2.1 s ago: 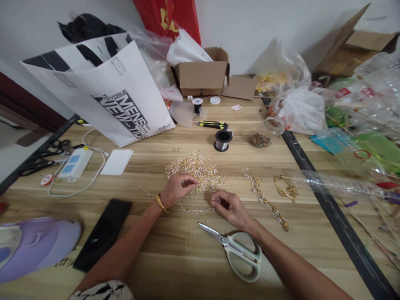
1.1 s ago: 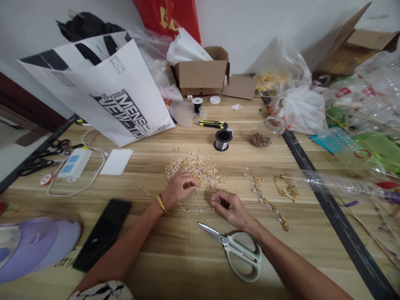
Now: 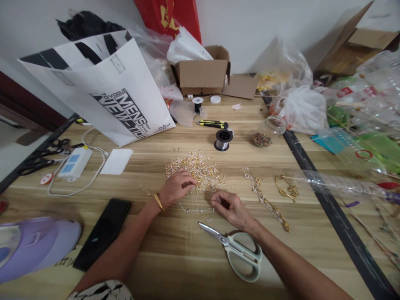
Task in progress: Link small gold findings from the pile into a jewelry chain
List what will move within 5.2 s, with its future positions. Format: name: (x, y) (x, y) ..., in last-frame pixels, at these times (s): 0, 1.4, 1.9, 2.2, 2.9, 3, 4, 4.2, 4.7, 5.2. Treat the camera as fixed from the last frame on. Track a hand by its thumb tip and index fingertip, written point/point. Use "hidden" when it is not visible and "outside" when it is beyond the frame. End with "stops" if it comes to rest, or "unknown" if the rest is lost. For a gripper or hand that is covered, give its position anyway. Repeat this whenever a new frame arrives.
left hand: (196, 185)/(197, 187) (187, 183)/(186, 186) (188, 183)/(188, 186) (189, 186)/(188, 190) (192, 186)/(191, 190) (192, 186)/(193, 189) (187, 191)/(187, 195) (188, 190)/(189, 195) (193, 190)/(194, 194) (194, 190)/(193, 194)

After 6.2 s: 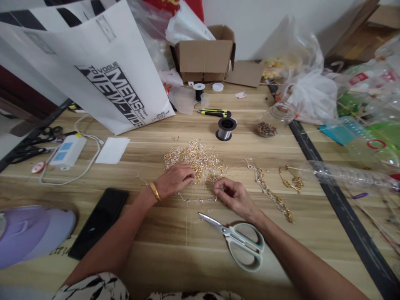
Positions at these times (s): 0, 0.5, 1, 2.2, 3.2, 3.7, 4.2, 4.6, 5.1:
left hand: (195, 179)/(193, 181) (202, 176)/(202, 179) (206, 177)/(207, 182) (208, 177)/(205, 178) (204, 180)/(207, 183) (209, 188)/(211, 192) (214, 189)/(214, 184) (213, 188)/(212, 185) (212, 181)/(209, 182)

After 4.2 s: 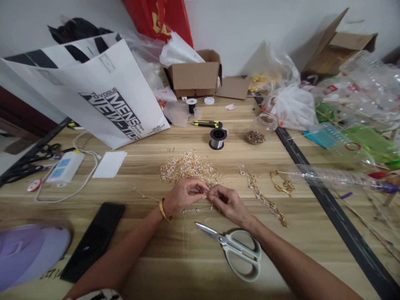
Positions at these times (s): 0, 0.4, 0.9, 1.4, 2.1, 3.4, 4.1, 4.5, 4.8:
left hand: (208, 197)/(208, 192) (208, 196)/(206, 193) (206, 190)/(203, 191) (199, 183)/(196, 184) (203, 185)/(203, 188) (200, 187)/(199, 190) (202, 188)/(202, 191) stops

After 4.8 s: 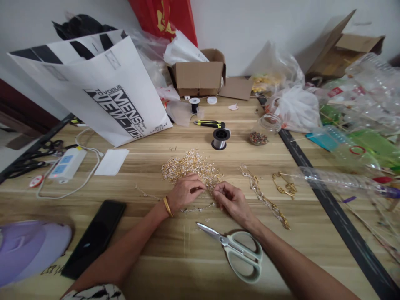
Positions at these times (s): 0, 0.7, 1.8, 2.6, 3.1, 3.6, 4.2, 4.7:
left hand: (205, 189)/(206, 192) (208, 192)/(208, 195) (202, 185)/(203, 185) (213, 197)/(211, 200) (215, 199)/(211, 202) (216, 200)/(212, 200) (214, 196)/(212, 197) (213, 195)/(211, 196)

